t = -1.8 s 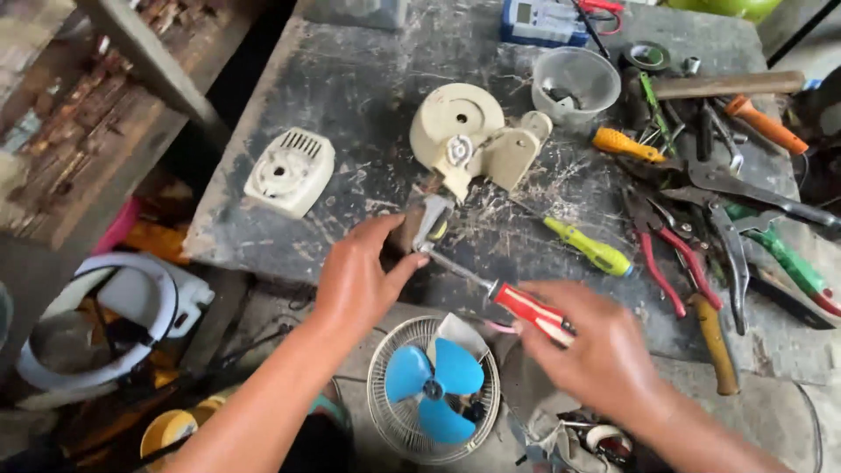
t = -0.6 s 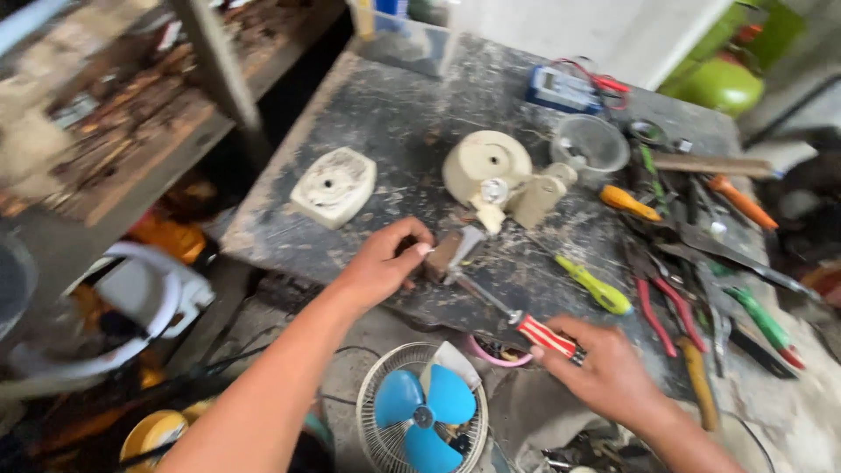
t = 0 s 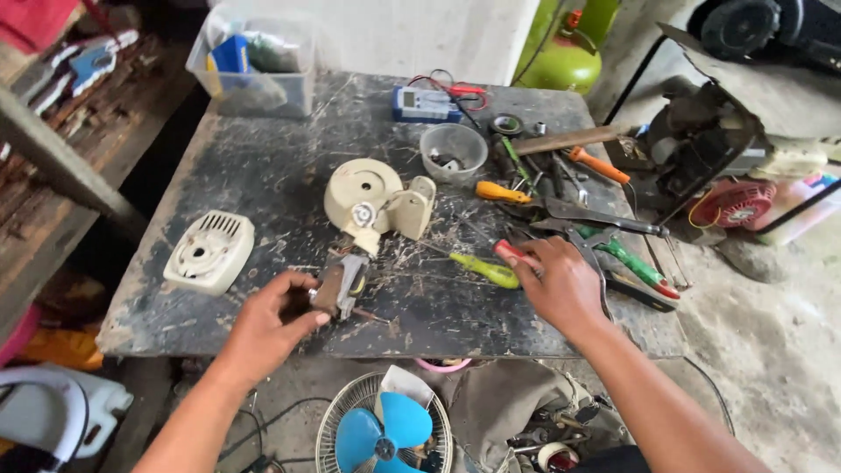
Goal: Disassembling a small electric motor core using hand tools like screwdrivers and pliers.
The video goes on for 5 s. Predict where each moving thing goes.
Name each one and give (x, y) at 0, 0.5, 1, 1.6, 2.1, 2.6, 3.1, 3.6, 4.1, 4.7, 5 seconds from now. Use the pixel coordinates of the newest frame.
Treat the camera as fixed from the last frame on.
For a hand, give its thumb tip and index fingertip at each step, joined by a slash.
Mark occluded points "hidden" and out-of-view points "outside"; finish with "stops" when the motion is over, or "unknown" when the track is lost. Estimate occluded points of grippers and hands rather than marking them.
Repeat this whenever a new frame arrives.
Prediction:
red and white striped screwdriver: (505, 250) (462, 277) (462, 277) (462, 277) (462, 277) (462, 277) (462, 277) (462, 277) (462, 277) (462, 277) (474, 267)
red-handled pliers: (530, 262) (530, 262) (573, 223) (484, 275) (303, 370) (275, 361) (280, 354) (284, 349) (294, 340) (294, 338) (286, 345)
rusty metal motor core: (339, 286) (357, 290) (353, 290) (338, 287) stops
left hand: (327, 320)/(320, 288) (351, 320)/(341, 293) (350, 320)/(340, 292) (311, 322)/(287, 278) (328, 366)/(343, 340) (276, 378)/(286, 391) (285, 375)/(278, 395) (284, 368)/(284, 372) (292, 356)/(292, 336) (314, 346)/(302, 373) (311, 343)/(285, 368)
right hand: (520, 263)/(524, 253) (547, 271)/(547, 254) (586, 233)/(584, 241) (471, 301)/(473, 295) (350, 457)/(328, 407) (380, 339)/(384, 312) (392, 324)/(391, 310) (391, 325)/(390, 310) (389, 326)/(386, 311) (433, 338)/(434, 298) (475, 300)/(458, 272)

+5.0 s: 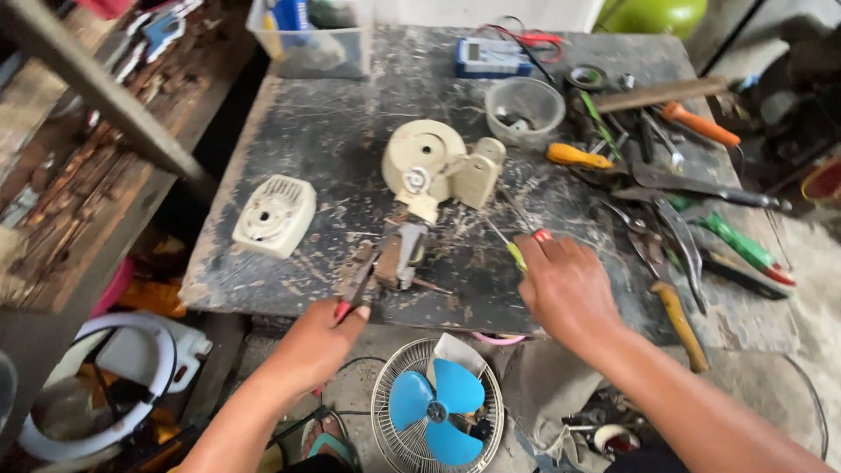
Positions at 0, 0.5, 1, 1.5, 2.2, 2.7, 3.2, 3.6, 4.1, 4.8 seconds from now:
red and white striped screwdriver: (541, 236) (551, 226) (557, 232) (496, 297) (484, 314) (484, 308) (488, 311) (492, 298) (498, 292) (508, 287)
red-handled pliers: (344, 307) (344, 307) (344, 305) (346, 305) (348, 307) (350, 306) (350, 311) (352, 305) (354, 301) (336, 259)
yellow-green screwdriver: (516, 255) (524, 245) (574, 213) (582, 228) stops
left hand: (369, 308)/(344, 330) (362, 309)/(354, 334) (359, 316)/(353, 331) (359, 318)/(348, 338) (360, 320)/(347, 339) (364, 319)/(350, 337) (361, 321)/(358, 337) (362, 318)/(358, 333) (361, 321)/(362, 332) (354, 271)/(362, 271)
right hand: (539, 273)/(522, 242) (541, 252)/(530, 234) (555, 241)/(578, 232) (514, 311)/(505, 295) (502, 341)/(497, 309) (502, 325)/(499, 315) (508, 335)/(504, 302) (505, 321)/(501, 293) (513, 308)/(508, 285) (520, 311)/(520, 285)

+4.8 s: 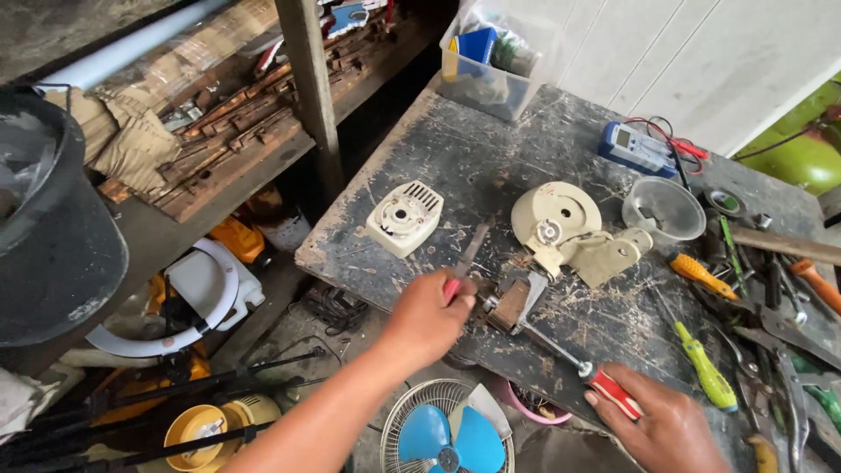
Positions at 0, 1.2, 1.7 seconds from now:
right hand: (595, 403)/(601, 377) (604, 403)/(617, 373) (602, 397)/(614, 366)

